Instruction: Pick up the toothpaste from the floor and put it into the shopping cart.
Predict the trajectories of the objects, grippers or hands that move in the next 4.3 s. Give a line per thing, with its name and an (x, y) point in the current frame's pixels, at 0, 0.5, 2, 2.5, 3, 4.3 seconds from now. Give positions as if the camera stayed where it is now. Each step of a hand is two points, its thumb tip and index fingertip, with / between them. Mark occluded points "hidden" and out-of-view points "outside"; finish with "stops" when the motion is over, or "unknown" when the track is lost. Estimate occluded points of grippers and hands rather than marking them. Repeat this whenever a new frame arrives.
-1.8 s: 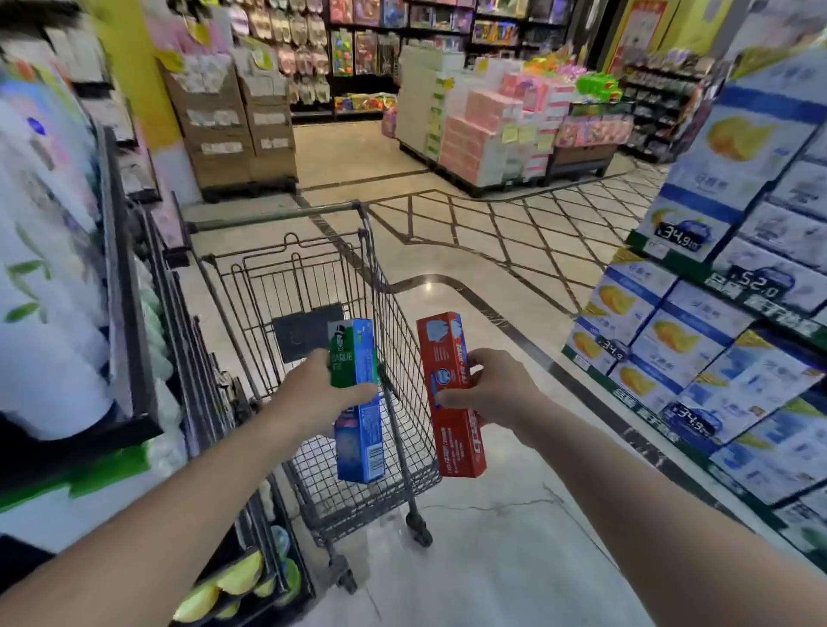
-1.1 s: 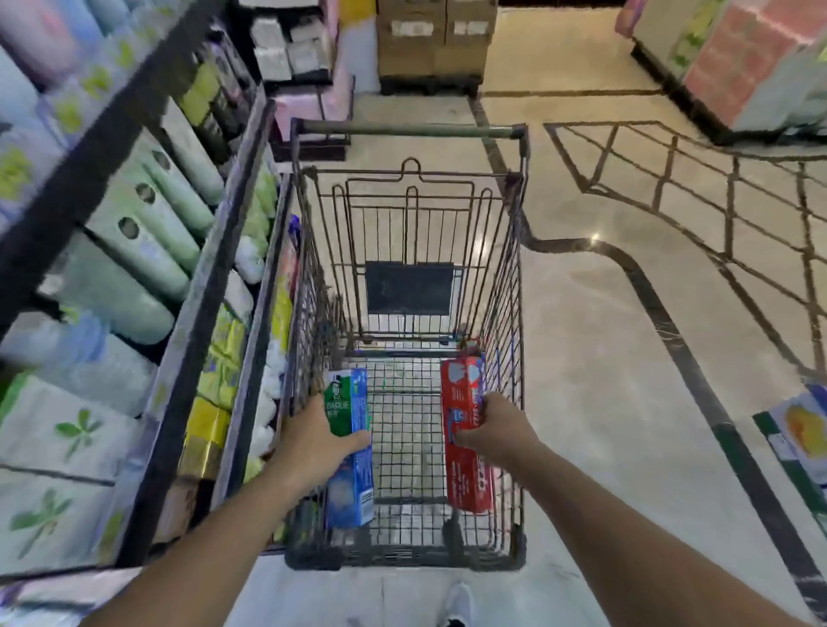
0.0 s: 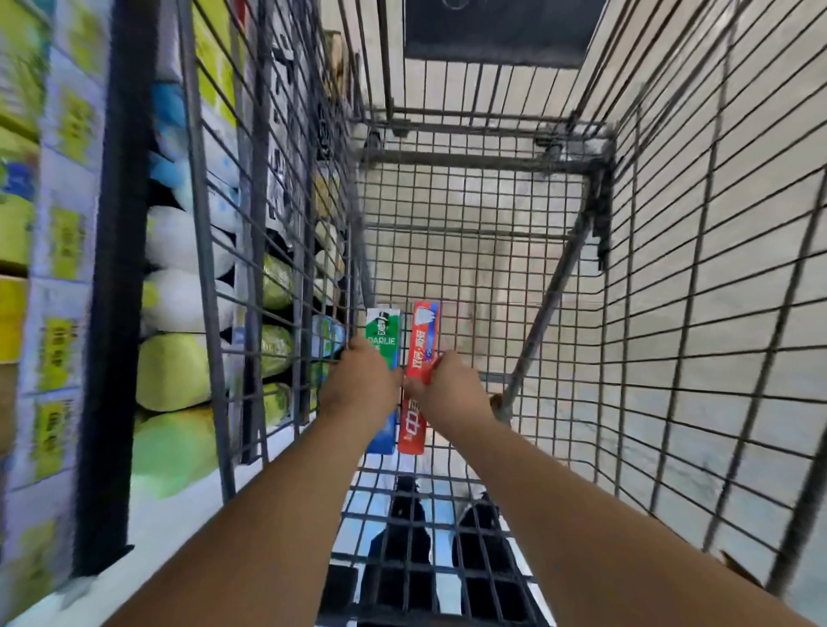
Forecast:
left hand: (397, 366)/(360, 349) (452, 299)/(374, 274) unknown
right hand: (399, 380)/(428, 374) (591, 361)/(625, 308) unknown

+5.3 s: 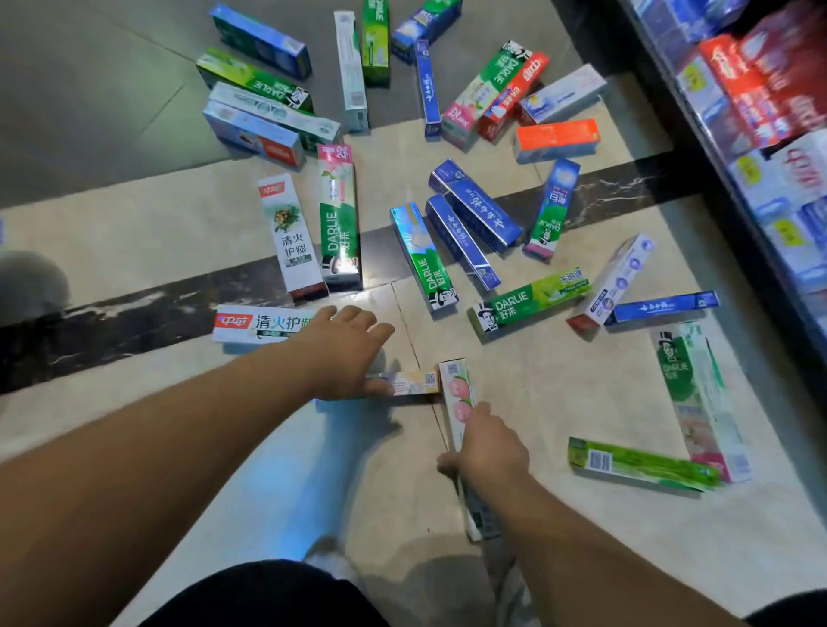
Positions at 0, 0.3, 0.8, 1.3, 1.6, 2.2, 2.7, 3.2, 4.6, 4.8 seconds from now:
blue and green Darlie whitening toothpaste box: (381, 387) (380, 388) (384, 383) (365, 182) hidden hidden hidden hidden hidden hidden
pink, white and green Darlie toothpaste box: (467, 446) (500, 429) (548, 345) (649, 250) hidden hidden hidden hidden hidden hidden
left hand: (395, 386)/(390, 325) (396, 397)/(394, 336) (370, 395)/(379, 372) (393, 190)/(396, 176) unknown
right hand: (439, 464)/(474, 425) (487, 438)/(500, 423) (553, 363)/(550, 338) (702, 262)/(696, 218) unknown

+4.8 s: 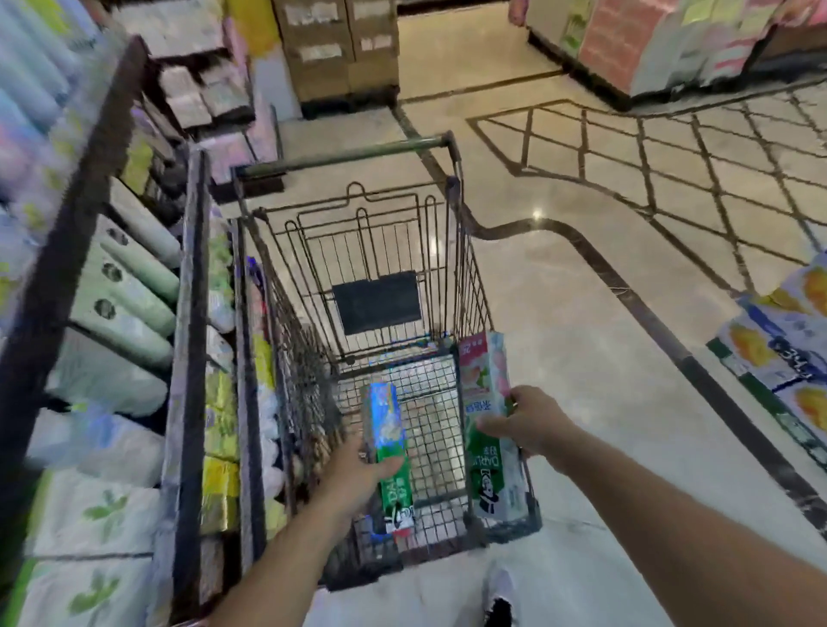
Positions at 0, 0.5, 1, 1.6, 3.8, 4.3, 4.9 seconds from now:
blue and green Darlie whitening toothpaste box: (389, 456) (415, 475) (410, 484) (409, 483) hidden hidden hidden
pink, white and green Darlie toothpaste box: (491, 429) (458, 449) (447, 464) (427, 473) hidden hidden hidden
left hand: (407, 458)/(388, 445) (427, 472)/(410, 476) (425, 487)/(406, 491) (413, 489)/(400, 490) unknown
right hand: (472, 427)/(486, 418) (448, 451)/(457, 447) (436, 468)/(450, 460) (423, 482)/(434, 470) unknown

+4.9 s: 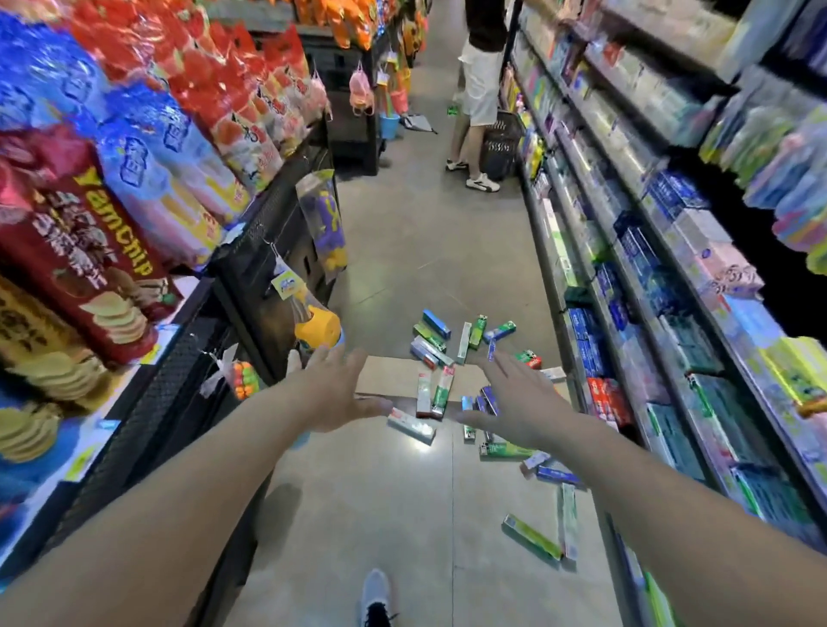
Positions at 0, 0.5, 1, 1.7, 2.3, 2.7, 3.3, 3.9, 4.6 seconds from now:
white Zhonghua herbal toothpaste box: (411, 425) (411, 425) (411, 425) (411, 425) (413, 423) (412, 432) (432, 348) (476, 212) (571, 250)
light blue and green Darlie toothpaste box: (468, 420) (468, 420) (468, 420) (467, 414) (468, 416) (468, 399) (487, 355) (551, 237) (656, 311)
left hand: (396, 400)/(365, 349) (437, 336)/(427, 310) (437, 357)/(436, 343) (420, 406)/(423, 395) (413, 412)/(418, 399) (403, 423)/(413, 414) (433, 351)/(425, 340) (479, 207)/(462, 202) (571, 250)/(563, 228)
right hand: (457, 411)/(479, 356) (475, 347)/(489, 326) (481, 363)/(486, 355) (461, 416)/(472, 412) (463, 421)/(471, 414) (462, 405)/(470, 395) (483, 361)/(493, 350) (546, 237)/(564, 224) (634, 300)/(675, 299)

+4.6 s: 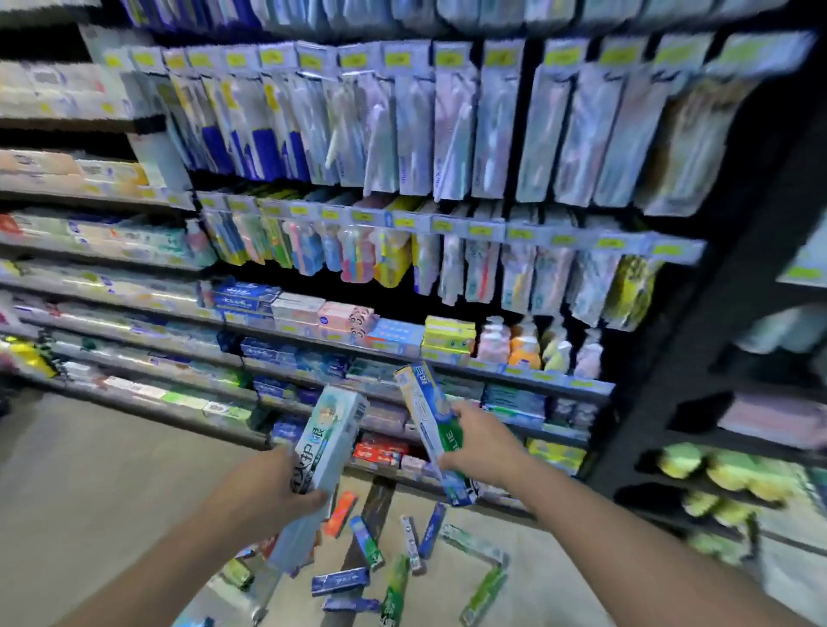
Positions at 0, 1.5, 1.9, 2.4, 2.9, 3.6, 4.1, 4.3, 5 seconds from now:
white Zhonghua herbal toothpaste box: (317, 476) outside outside outside outside outside outside outside outside
light blue and green Darlie toothpaste box: (435, 433) outside outside outside outside outside outside outside outside
left hand: (331, 485)/(294, 480) outside outside outside outside outside outside outside outside
right hand: (434, 457)/(443, 418) outside outside outside outside outside outside outside outside

